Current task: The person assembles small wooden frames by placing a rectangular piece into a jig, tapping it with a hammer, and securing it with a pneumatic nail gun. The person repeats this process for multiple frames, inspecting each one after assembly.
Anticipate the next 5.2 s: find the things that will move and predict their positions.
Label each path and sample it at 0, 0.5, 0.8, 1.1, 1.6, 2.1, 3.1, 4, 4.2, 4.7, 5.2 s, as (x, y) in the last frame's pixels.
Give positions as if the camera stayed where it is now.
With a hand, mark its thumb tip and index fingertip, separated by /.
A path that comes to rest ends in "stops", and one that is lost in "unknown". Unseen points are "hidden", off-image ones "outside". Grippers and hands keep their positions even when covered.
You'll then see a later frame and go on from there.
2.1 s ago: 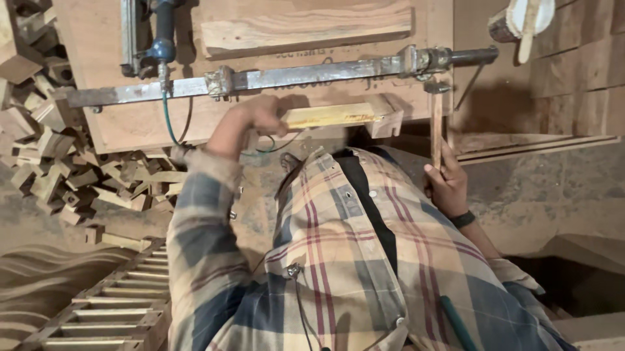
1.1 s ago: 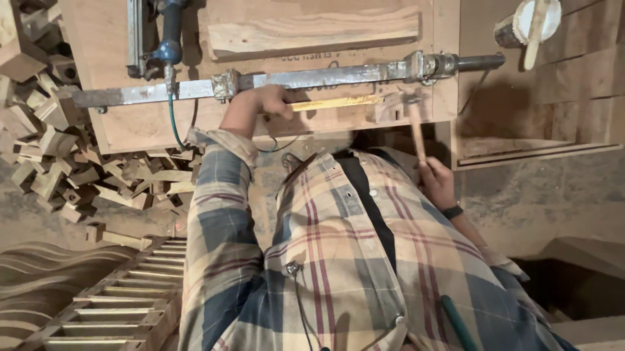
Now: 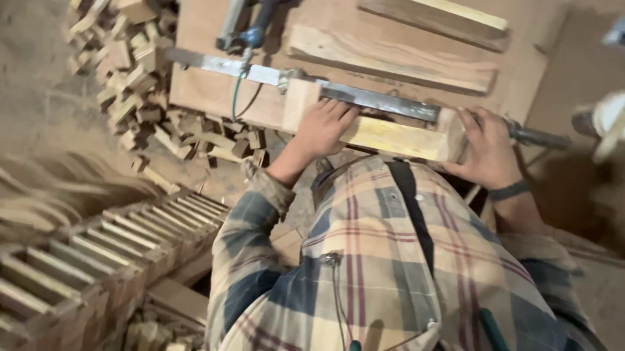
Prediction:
yellow wooden slat with two end blocks: (379, 134) (389, 123) (393, 114) (396, 112) (390, 109) (365, 107) (358, 112) (370, 114) stops
left hand: (343, 137)/(355, 109) (358, 132)/(361, 99) (364, 125)/(368, 92) (358, 121)/(362, 84) (294, 101)/(295, 101) (290, 110)/(291, 115) (378, 108)/(385, 96) (387, 109)/(392, 92) stops
right hand: (439, 164)/(464, 108) (453, 151)/(468, 96) (452, 146)/(463, 98) (453, 145)/(476, 102) (448, 136)/(478, 110) (467, 145)/(516, 129) (590, 88)/(596, 76) (559, 123)/(572, 108) (536, 161)/(545, 152) (586, 114)/(592, 107) (555, 123)/(555, 120)

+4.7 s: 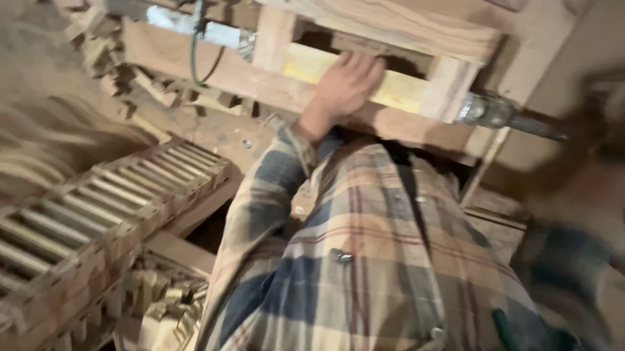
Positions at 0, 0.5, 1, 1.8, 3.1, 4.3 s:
wooden-handled hammer: (493, 151) (493, 151) (493, 151) hidden (477, 186) (403, 119)
yellow wooden slat with two end blocks: (356, 78) (354, 73) (355, 66) (350, 73) (366, 62) (377, 71)
left hand: (374, 81)/(378, 59) (373, 77)/(377, 60) (372, 73)/(379, 54) (375, 81)/(380, 62) (350, 88)/(338, 51) (364, 63)/(344, 59)
right hand: (604, 94)/(614, 83) (565, 100)/(566, 97) (563, 141)/(535, 143) (589, 187)/(557, 168) (445, 202)/(449, 203) (382, 136)/(386, 139)

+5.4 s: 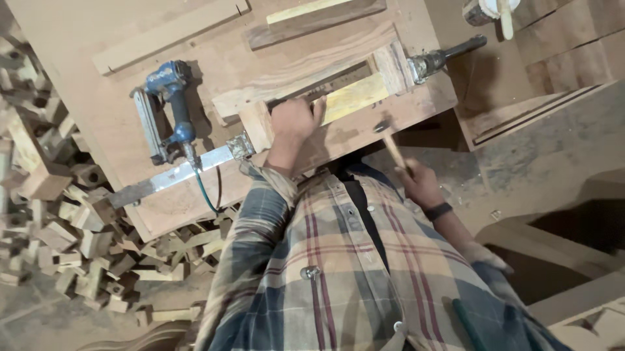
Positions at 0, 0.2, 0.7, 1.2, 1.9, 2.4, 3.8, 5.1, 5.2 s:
wooden-handled hammer: (394, 150) (429, 106) (399, 102) (304, 141) (358, 168) (355, 132) stops
yellow wooden slat with two end blocks: (330, 105) (331, 106) (331, 103) (330, 103) (330, 106) (330, 112) (331, 108) (409, 39) (409, 37)
wooden support jig with pale raised strip: (315, 17) (315, 17) (315, 17) (315, 17) (315, 17) (315, 17) outside (359, 11) (359, 11)
left hand: (324, 98)/(305, 114) (324, 99)/(307, 113) (326, 92)/(313, 104) (283, 144)/(256, 96) (280, 149)/(255, 98) (284, 149)/(256, 99) (287, 144)/(258, 94) (409, 135)/(385, 97) (417, 133)/(391, 95)
right hand: (397, 164)/(402, 161) (422, 137)/(416, 133) (411, 117)/(419, 118) (345, 143)/(350, 136) (376, 171)/(382, 162) (375, 115)/(378, 61) outside outside/(388, 10) outside/(396, 4)

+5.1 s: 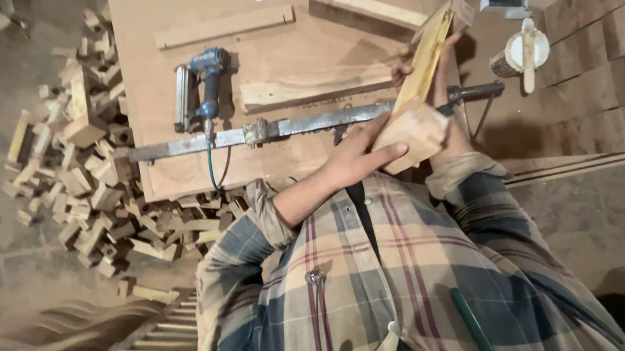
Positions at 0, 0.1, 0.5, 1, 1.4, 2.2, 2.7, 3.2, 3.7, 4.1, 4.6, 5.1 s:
yellow wooden slat with two end blocks: (423, 68) (423, 66) (414, 66) (415, 66) (409, 68) (389, 60) (385, 50) (368, 73) (348, 124) (367, 116) (379, 110) (387, 114)
left hand: (401, 149)/(390, 115) (409, 149)/(396, 114) (397, 142)/(390, 112) (401, 151)/(386, 110) (405, 150)/(382, 92) (381, 158)/(378, 103) (377, 159)/(379, 100) (285, 122)/(269, 106) (260, 135)/(252, 114) (279, 142)/(270, 110) (287, 144)/(276, 113) (287, 153)/(272, 108)
right hand: (461, 32)/(412, 44) (456, 38)/(419, 38) (433, 44)/(411, 41) (442, 46)/(405, 45) (424, 61)/(389, 52) (403, 67)/(379, 78) (400, 46)/(375, 63) (378, 80)/(371, 66) (385, 111)/(372, 110) (403, 99)/(390, 98) (417, 94)/(402, 90) (419, 96)/(404, 96)

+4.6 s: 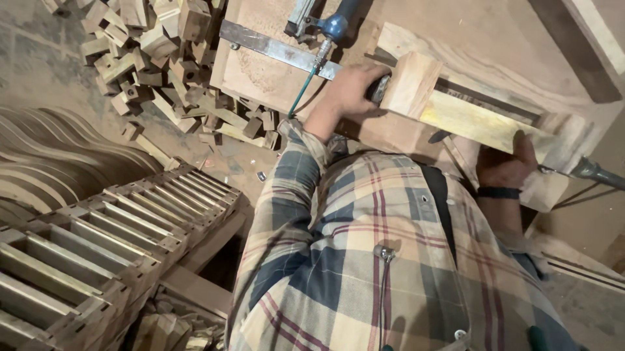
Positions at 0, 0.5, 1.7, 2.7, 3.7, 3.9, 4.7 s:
yellow wooden slat with two end blocks: (480, 125) (486, 134) (435, 125) (444, 140) (445, 125) (450, 117) (463, 121)
wooden support jig with pale raised strip: (581, 41) (581, 41) hidden (578, 75) (567, 228) (564, 235) (468, 182)
left hand: (377, 107)/(388, 70) (371, 114)/(388, 62) (380, 120)/(386, 52) (443, 130)/(457, 112) (444, 135)/(453, 105) (439, 128)/(454, 101) (440, 135)/(460, 110)
right hand: (530, 135)/(518, 121) (531, 138)/(515, 129) (485, 129)/(466, 119) (553, 91)/(577, 91) (564, 266)/(587, 238) (572, 267)/(599, 233) (475, 220)/(506, 189)

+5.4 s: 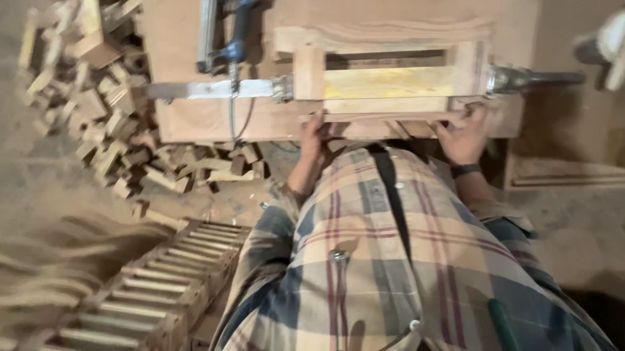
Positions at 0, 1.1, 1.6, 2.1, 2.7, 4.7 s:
wooden-handled hammer: (398, 130) (398, 125) (477, 167) (495, 100) (490, 76) hidden
yellow wooden slat with two end blocks: (388, 82) (392, 88) (388, 92) (387, 94) (387, 93) (378, 116)
wooden support jig with pale raised strip: (387, 107) hidden hidden hidden hidden (399, 85)
left hand: (318, 107)/(323, 109) (373, 101)/(379, 61) (375, 111)/(380, 72) (379, 111)/(379, 77) (378, 112)/(376, 78) (374, 117)/(372, 84)
right hand: (431, 121)/(457, 110) (415, 130)/(416, 126) (481, 191)/(483, 185) (484, 137)/(481, 141) (485, 117)/(480, 119) (556, 76)/(573, 77)

